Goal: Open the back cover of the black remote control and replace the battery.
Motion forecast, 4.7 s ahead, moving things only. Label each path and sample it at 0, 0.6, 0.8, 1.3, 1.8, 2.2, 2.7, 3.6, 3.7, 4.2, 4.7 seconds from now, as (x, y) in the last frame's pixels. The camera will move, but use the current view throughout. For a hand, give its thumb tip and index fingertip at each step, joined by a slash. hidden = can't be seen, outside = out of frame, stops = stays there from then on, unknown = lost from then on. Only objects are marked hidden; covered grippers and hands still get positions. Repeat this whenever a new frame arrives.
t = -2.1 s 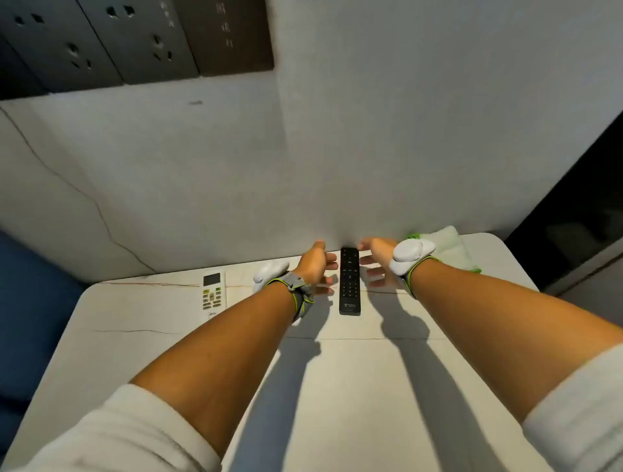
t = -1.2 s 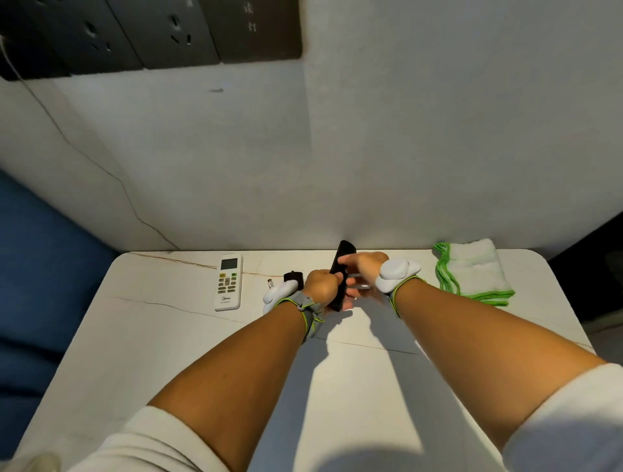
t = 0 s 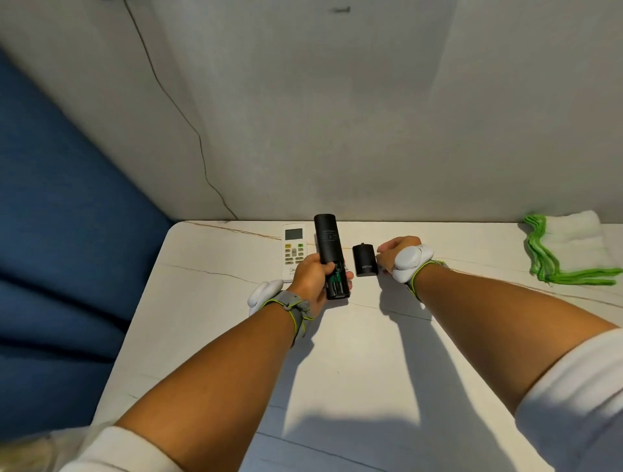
black remote control: (331, 256) (325, 259) (323, 255) (322, 256) (323, 255) (324, 257) (323, 258) (303, 250) (300, 249) (295, 249) (287, 244)
small white and red battery: hidden (350, 267) (332, 286) (329, 287) (329, 279) (333, 280) (325, 286) (309, 279) (307, 277) (302, 273) (300, 273)
small white and red battery: (341, 260) (341, 260) (341, 260) (341, 260) (341, 260) (341, 260) (341, 260) (341, 260) (341, 260) (330, 261) (305, 270)
left hand: (330, 268)/(342, 260) (328, 273)/(335, 261) (325, 272)/(331, 256) (322, 273)/(327, 255) (326, 272)/(329, 253) (323, 274)/(330, 254) (325, 267)/(332, 258) (305, 261)/(310, 250) (304, 260)/(309, 251) (299, 260)/(307, 254) (299, 258)/(295, 245)
right hand: (382, 260)/(381, 261) (352, 269)/(347, 260) (340, 276)/(335, 265) (339, 277)/(332, 271) (332, 266)/(335, 262) (334, 266)/(336, 261) (330, 270)/(331, 268) (345, 253)/(347, 253) (341, 253)/(345, 250) (334, 265)/(339, 267) (312, 272)/(312, 267)

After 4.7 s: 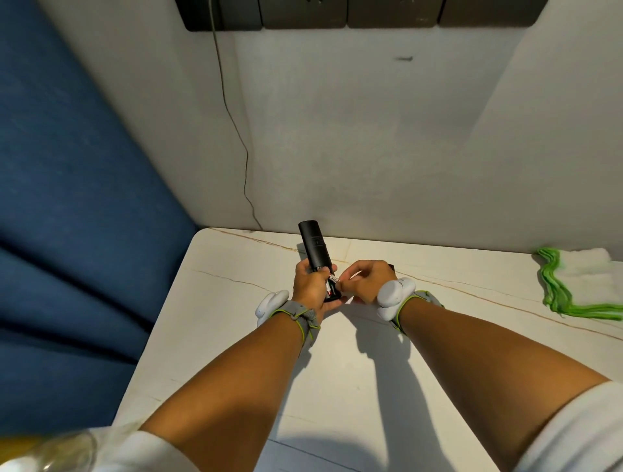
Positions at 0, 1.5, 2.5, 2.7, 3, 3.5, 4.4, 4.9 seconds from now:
black remote control: (318, 259) (337, 258) (346, 275) (345, 273) (342, 266) (342, 267) (340, 272) (349, 275)
black battery cover: (390, 267) (390, 267) (387, 270) (385, 269) (380, 270) (362, 294) (355, 308) (361, 309)
small white and red battery: (328, 288) hidden (353, 299) (353, 297) (351, 291) hidden hidden hidden
small white and red battery: (334, 285) (349, 288) (360, 297) (361, 295) (359, 289) hidden hidden hidden
left hand: (328, 273)/(324, 260) (344, 276)/(339, 259) (343, 273)/(355, 279) (343, 277)/(349, 275) (343, 274)/(345, 267) (342, 272)/(346, 265) (335, 276)/(341, 280) (345, 278)/(351, 280)
right hand: (340, 288)/(342, 283) (351, 304)/(360, 288) (377, 282)/(391, 267) (374, 280)/(386, 264) (366, 279)/(378, 262) (346, 298)/(355, 274) (344, 317)/(353, 279) (343, 318)/(360, 283)

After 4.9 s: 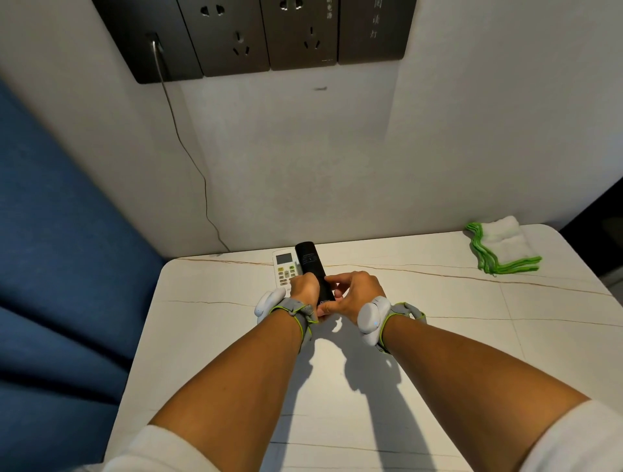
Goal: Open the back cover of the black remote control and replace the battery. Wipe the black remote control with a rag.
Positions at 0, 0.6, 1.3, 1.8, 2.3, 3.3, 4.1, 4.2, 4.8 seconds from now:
black remote control: (314, 273) (315, 276) (318, 273) (324, 270) (360, 271) (462, 259) (457, 258) (455, 256) (402, 253)
black battery cover: (325, 294) (323, 300) (326, 292) (332, 291) (366, 297) (472, 280) (466, 276) (462, 274) hidden
white rag with green trim: (503, 245) (503, 245) (503, 245) (503, 245) (503, 245) (507, 238) (484, 244) (488, 245) (418, 231)
left hand: (311, 278)/(318, 280) (311, 278)/(313, 279) (321, 278)/(323, 275) (329, 275)/(325, 275) (361, 275)/(355, 275) (461, 257)/(464, 262) (452, 256)/(455, 257) (450, 254)/(452, 253) (401, 242)/(410, 246)
right hand: (314, 310)/(324, 278) (314, 317)/(322, 282) (321, 307)/(325, 265) (326, 302)/(331, 263) (377, 290)/(368, 269) (480, 258)/(491, 242) (477, 261)/(491, 260) (476, 251)/(491, 254) (406, 232)/(430, 232)

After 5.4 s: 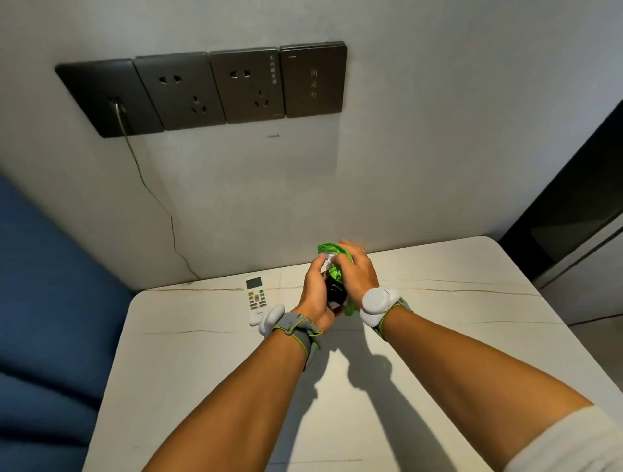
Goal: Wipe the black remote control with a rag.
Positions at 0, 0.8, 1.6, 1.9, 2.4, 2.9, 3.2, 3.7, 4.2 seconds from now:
black remote control: (334, 287) (311, 306) (325, 264) (326, 298) (321, 288) (331, 258) (316, 294) (312, 290) (321, 271)
white rag with green trim: (336, 266) (312, 282) (311, 287) (332, 266) (332, 264) (318, 288) (326, 266) (331, 270) (313, 299)
left hand: (330, 256)/(352, 263) (294, 263)/(332, 271) (296, 265)/(316, 270) (335, 278)/(346, 276) (309, 261)/(338, 272) (288, 266)/(326, 272) (313, 283)/(328, 288) (299, 278)/(307, 265) (289, 272)/(307, 270)
right hand: (333, 259)/(329, 246) (306, 268)/(297, 263) (309, 276)/(303, 258) (329, 258)/(341, 234) (330, 256)/(322, 251) (313, 279)/(306, 283) (322, 253)/(319, 257) (315, 258)/(318, 259) (293, 293)/(295, 290)

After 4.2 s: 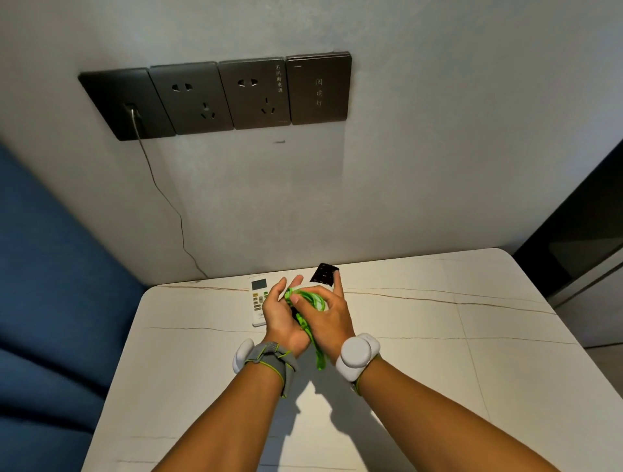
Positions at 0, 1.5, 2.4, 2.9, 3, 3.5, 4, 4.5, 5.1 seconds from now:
black remote control: (323, 277) (330, 296) (307, 295) (307, 295) (308, 300) (300, 284) (307, 304) (316, 307) (297, 292)
white rag with green trim: (310, 306) (343, 268) (317, 284) (321, 267) (318, 272) (320, 272) (314, 276) (326, 263) (309, 294)
left hand: (291, 277)/(309, 276) (334, 291)/(328, 273) (310, 286)/(310, 271) (315, 287)/(307, 276) (311, 284)/(308, 274) (310, 286)/(310, 275) (304, 289)/(311, 283) (311, 275)/(322, 278) (281, 260)/(301, 264)
right hand: (293, 298)/(295, 295) (330, 257)/(338, 257) (302, 275)/(309, 270) (312, 254)/(313, 252) (308, 259)/(309, 258) (305, 257)/(314, 261) (296, 265)/(303, 266) (310, 247)/(315, 251) (288, 289)/(295, 278)

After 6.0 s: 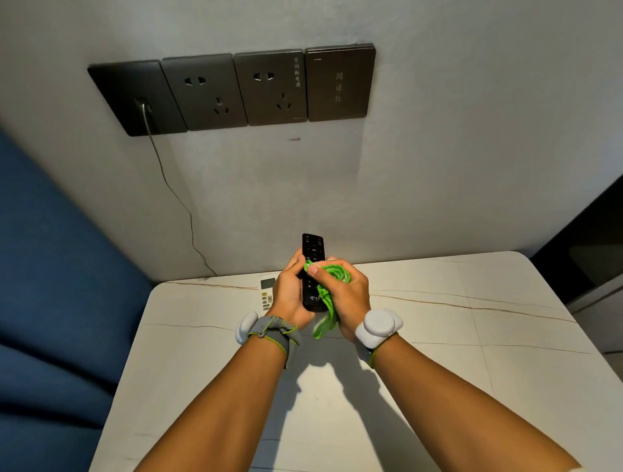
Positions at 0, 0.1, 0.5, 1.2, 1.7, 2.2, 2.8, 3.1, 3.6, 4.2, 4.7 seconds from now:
black remote control: (313, 272) (311, 270) (310, 271) (295, 276) (302, 270) (332, 297) (313, 277) (316, 277) (328, 292) (338, 295) (330, 292)
white rag with green trim: (330, 283) (329, 290) (324, 283) (314, 310) (320, 304) (354, 260) (323, 301) (317, 310) (339, 264) (362, 262) (352, 269)
left hand: (306, 258)/(314, 244) (304, 258)/(311, 245) (304, 260)/(312, 252) (291, 259)/(309, 262) (303, 264)/(296, 259) (332, 281)/(333, 270) (296, 273)/(314, 261) (293, 277)/(313, 266) (332, 276)/(339, 263) (345, 295)/(352, 268) (338, 281)/(340, 270)
right hand: (308, 268)/(313, 268) (309, 277)/(312, 276) (306, 272)/(312, 267) (293, 303)/(298, 294) (299, 299)/(302, 289) (336, 246)/(342, 245) (302, 292)/(303, 289) (298, 303)/(299, 292) (318, 258)/(346, 234) (354, 241)/(356, 254) (353, 246)/(344, 245)

